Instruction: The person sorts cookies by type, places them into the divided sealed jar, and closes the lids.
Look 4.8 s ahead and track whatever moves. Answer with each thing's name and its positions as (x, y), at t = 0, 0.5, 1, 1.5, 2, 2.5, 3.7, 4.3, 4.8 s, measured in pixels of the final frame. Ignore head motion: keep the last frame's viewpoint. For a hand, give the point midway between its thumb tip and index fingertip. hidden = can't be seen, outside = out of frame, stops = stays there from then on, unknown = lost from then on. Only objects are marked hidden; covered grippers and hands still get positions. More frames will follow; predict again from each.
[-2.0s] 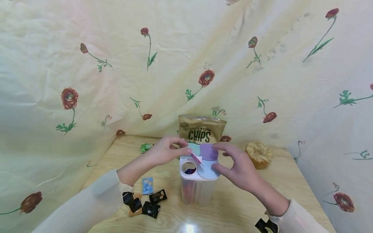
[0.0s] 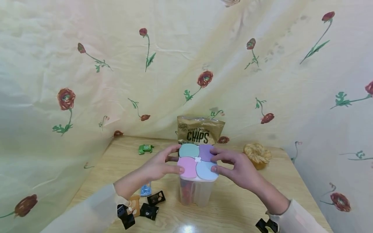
left hand: (188, 156) (188, 154) (188, 154) (177, 155) (177, 172) (179, 169) (178, 170) (180, 161) (182, 166)
right hand: (217, 165) (217, 165) (218, 164) (232, 148) (226, 154) (228, 156) (232, 173) (228, 182) (223, 175)

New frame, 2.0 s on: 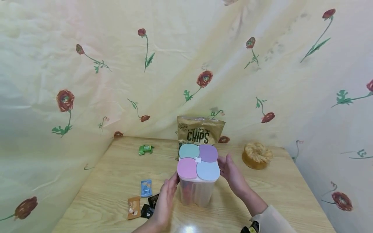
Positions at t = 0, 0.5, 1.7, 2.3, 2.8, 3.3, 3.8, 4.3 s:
left hand: (178, 173) (180, 169) (178, 171) (180, 162) (182, 166) (187, 166) (183, 153) (199, 160)
right hand: (227, 154) (228, 156) (233, 174) (229, 183) (223, 175) (218, 169) (227, 161) (214, 173)

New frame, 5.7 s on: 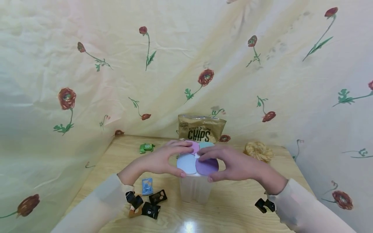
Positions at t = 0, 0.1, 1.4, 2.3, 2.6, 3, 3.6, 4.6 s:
left hand: (195, 162) (196, 162) (194, 156) (197, 151) (198, 151) (197, 151) (176, 150) (152, 184)
right hand: (208, 170) (210, 172) (206, 170) (207, 168) (205, 163) stops

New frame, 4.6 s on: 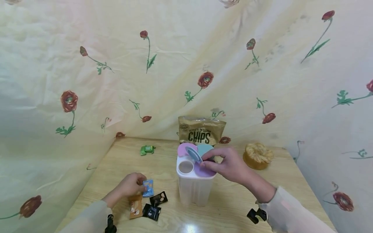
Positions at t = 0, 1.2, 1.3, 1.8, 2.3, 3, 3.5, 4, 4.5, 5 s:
light blue cookie packet: (148, 188) (151, 177) (153, 172) (175, 151) (185, 161) (186, 180) (186, 193) stops
left hand: (152, 185) (155, 173) (157, 169) (176, 150) (188, 157) (191, 164) (172, 159) (168, 183) (170, 194) (168, 196)

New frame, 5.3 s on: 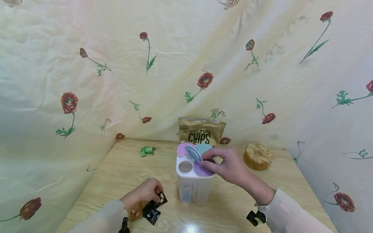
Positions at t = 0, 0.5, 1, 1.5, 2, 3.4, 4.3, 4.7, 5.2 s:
black cookie packet: (160, 199) (158, 191) (161, 165) (171, 157) (184, 160) hidden hidden hidden hidden
left hand: (166, 197) (167, 187) (168, 163) (177, 155) (187, 158) (194, 167) (163, 163) (147, 188) (142, 205)

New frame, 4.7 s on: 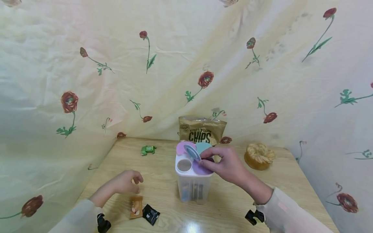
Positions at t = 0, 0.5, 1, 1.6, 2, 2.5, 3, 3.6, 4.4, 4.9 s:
orange cookie packet: (136, 207) (137, 208) (136, 207) (137, 204) (141, 189) (156, 165) (177, 159) (184, 164) (186, 166) hidden
left hand: (148, 187) (142, 204) (141, 204) (142, 199) (149, 184) (163, 160) (178, 154) (187, 160) (191, 168) (194, 165)

